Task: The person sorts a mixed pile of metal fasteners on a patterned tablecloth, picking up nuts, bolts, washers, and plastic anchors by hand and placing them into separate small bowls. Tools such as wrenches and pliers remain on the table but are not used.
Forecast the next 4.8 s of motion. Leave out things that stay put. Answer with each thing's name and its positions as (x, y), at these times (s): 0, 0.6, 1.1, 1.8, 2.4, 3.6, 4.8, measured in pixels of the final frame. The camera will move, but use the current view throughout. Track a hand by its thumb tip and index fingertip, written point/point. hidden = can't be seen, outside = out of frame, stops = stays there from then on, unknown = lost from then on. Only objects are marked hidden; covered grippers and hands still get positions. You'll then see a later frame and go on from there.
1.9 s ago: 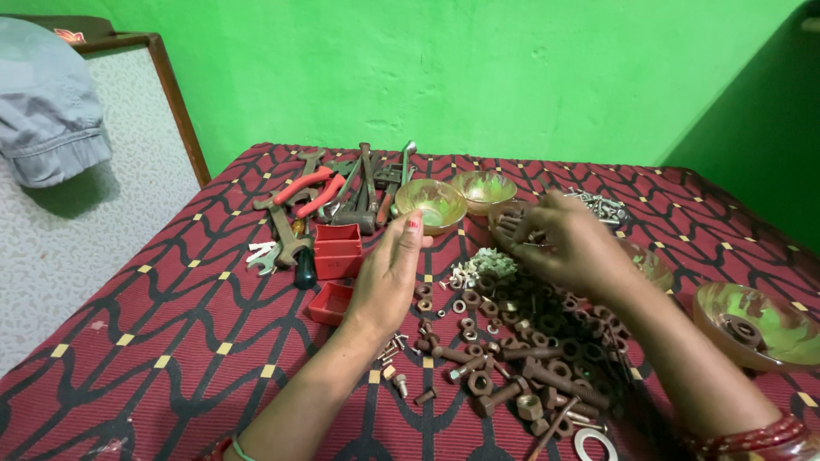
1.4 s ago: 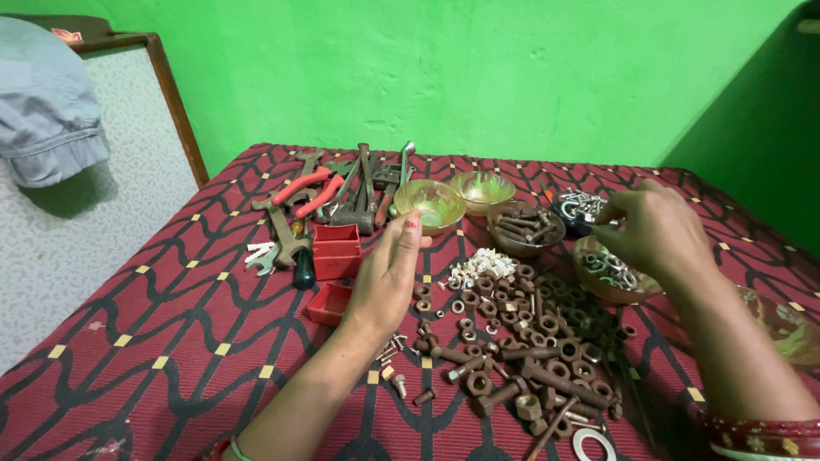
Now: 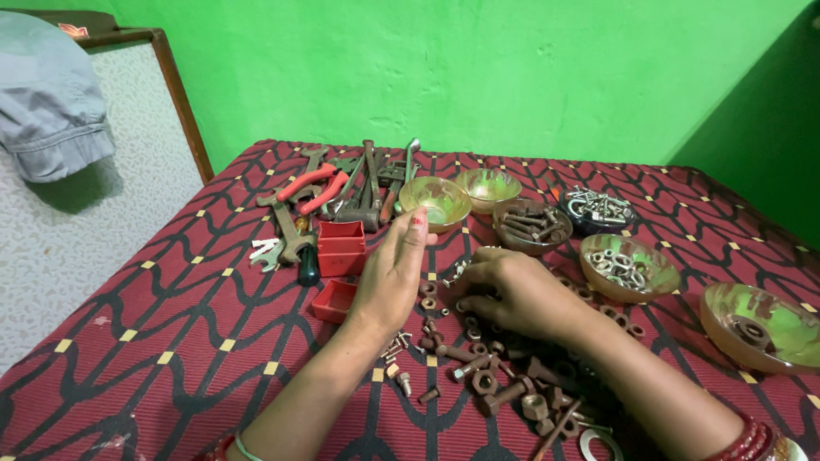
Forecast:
small silver washer: (445, 311) (445, 310) (462, 282) (592, 234) hidden hidden hidden
right hand: (468, 311)/(455, 294) (454, 319)/(444, 301) (473, 293)/(471, 276) (594, 245)/(597, 227) (566, 252)/(559, 236) (536, 285)/(520, 292) (490, 300)/(492, 282)

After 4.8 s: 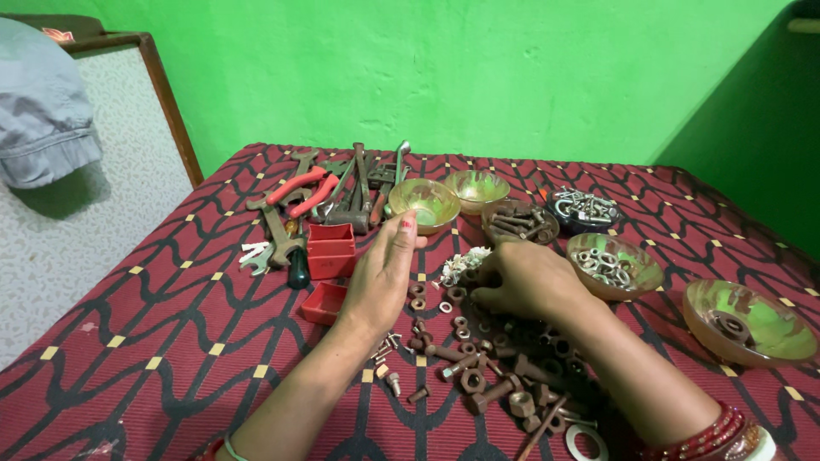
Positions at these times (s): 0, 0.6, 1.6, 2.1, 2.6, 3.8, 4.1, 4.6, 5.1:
right hand: (481, 300)/(483, 283) (480, 291)/(482, 278) (526, 240)/(521, 233) (613, 198)/(612, 184) (574, 228)/(579, 225) (589, 242)/(592, 242) (603, 221)/(616, 213) (597, 217)/(605, 204) (528, 295)/(530, 282)

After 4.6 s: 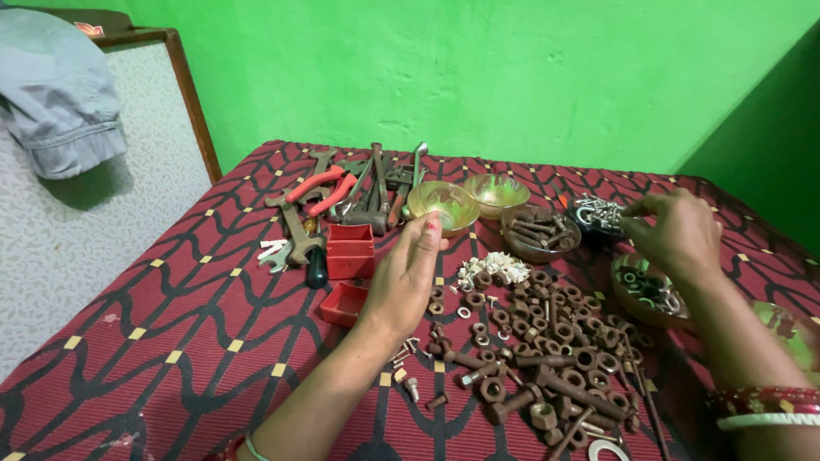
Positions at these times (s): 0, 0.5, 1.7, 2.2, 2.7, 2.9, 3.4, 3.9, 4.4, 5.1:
yellow bowl of silver washers: (651, 289) (651, 289) (651, 289) (651, 289) (651, 289) (651, 289) (651, 289) (651, 289) (651, 289) (706, 261)
thin silver screw: (547, 310) (548, 310) (545, 263) (638, 210) (621, 224) (615, 225) (614, 216) hidden hidden hidden
right hand: (622, 226)/(630, 213) (550, 303)/(552, 291) (549, 261)/(553, 264) (644, 217)/(645, 203) (628, 232)/(635, 226) (620, 230)/(629, 224) (621, 224)/(625, 211) (621, 242)/(616, 230) (626, 305)/(614, 244) (618, 283)/(618, 236)

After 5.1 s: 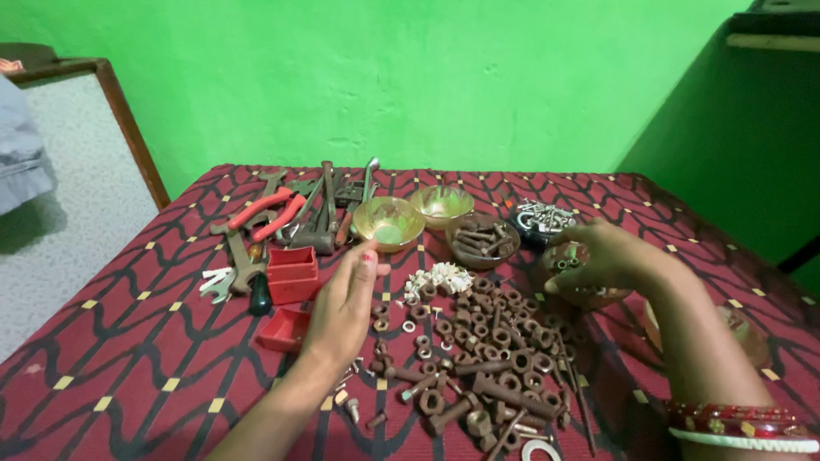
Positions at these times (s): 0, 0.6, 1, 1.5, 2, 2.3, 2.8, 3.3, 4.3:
yellow bowl of silver washers: (587, 275) (595, 258) (589, 240) stops
left hand: (366, 255)/(373, 239) (361, 237)/(374, 231) (384, 240)/(392, 231) (411, 275)/(414, 277) (410, 278)/(412, 274) (411, 278)/(412, 269) (408, 278)/(413, 264) (407, 278)/(410, 260) (405, 281)/(398, 250)
right hand: (553, 290)/(552, 245) (552, 276)/(554, 248) (568, 241)/(564, 224) (566, 289)/(577, 281) (584, 272)/(583, 264) (575, 274)/(578, 261) (539, 278)/(539, 269) (551, 326)/(539, 314) (504, 276)/(502, 266)

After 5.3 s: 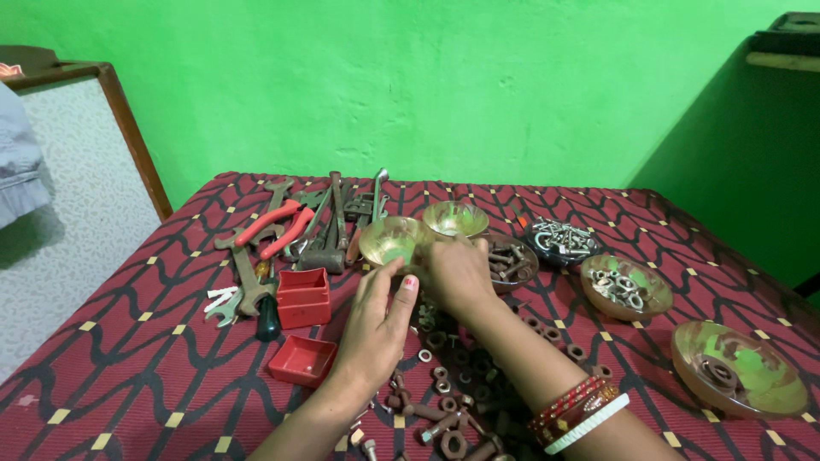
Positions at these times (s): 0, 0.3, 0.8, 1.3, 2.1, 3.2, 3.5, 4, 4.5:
translucent yellow bowl: (395, 243) (400, 245) (548, 284) (578, 302) (593, 295) stops
left hand: (409, 281)/(399, 257) (403, 275)/(380, 239) (412, 279)/(387, 239) (415, 281)/(391, 244) (415, 280)/(396, 243) (409, 276)/(392, 246) (412, 276)/(394, 244) (406, 274)/(391, 245) (402, 274)/(397, 250)
right hand: (407, 271)/(419, 263) (417, 269)/(427, 259) (567, 305)/(576, 290) (591, 330)/(599, 315) (611, 301)/(612, 287) (602, 287)/(604, 270) (615, 295)/(614, 260) (608, 299)/(610, 283) (527, 303)/(527, 285)

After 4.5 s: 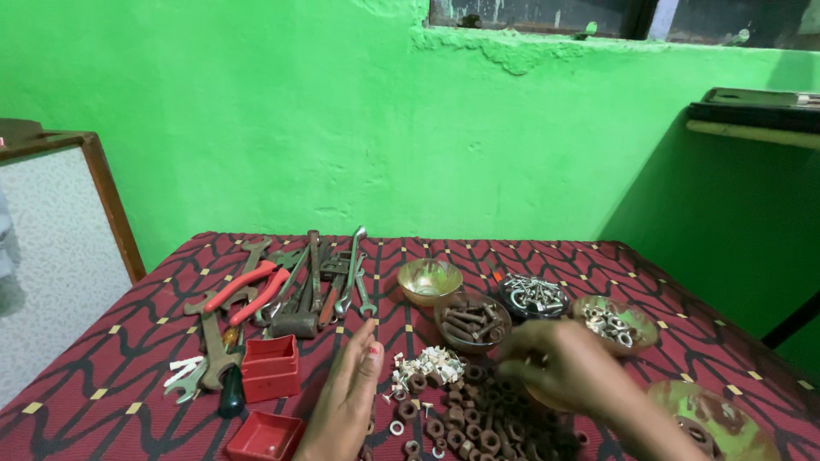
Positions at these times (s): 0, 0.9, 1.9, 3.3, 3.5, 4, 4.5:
rusty hex nut: hidden hidden hidden (489, 445) (506, 395) (543, 364) (547, 372)
left hand: (372, 346)/(369, 318) (372, 348)/(375, 324) (379, 345)/(379, 326) stops
right hand: (500, 372)/(499, 352) (502, 370)/(489, 354) (564, 369)/(549, 355) (506, 458)/(483, 434) (525, 402)/(503, 379) (546, 363)/(549, 347) (536, 367)/(536, 351)

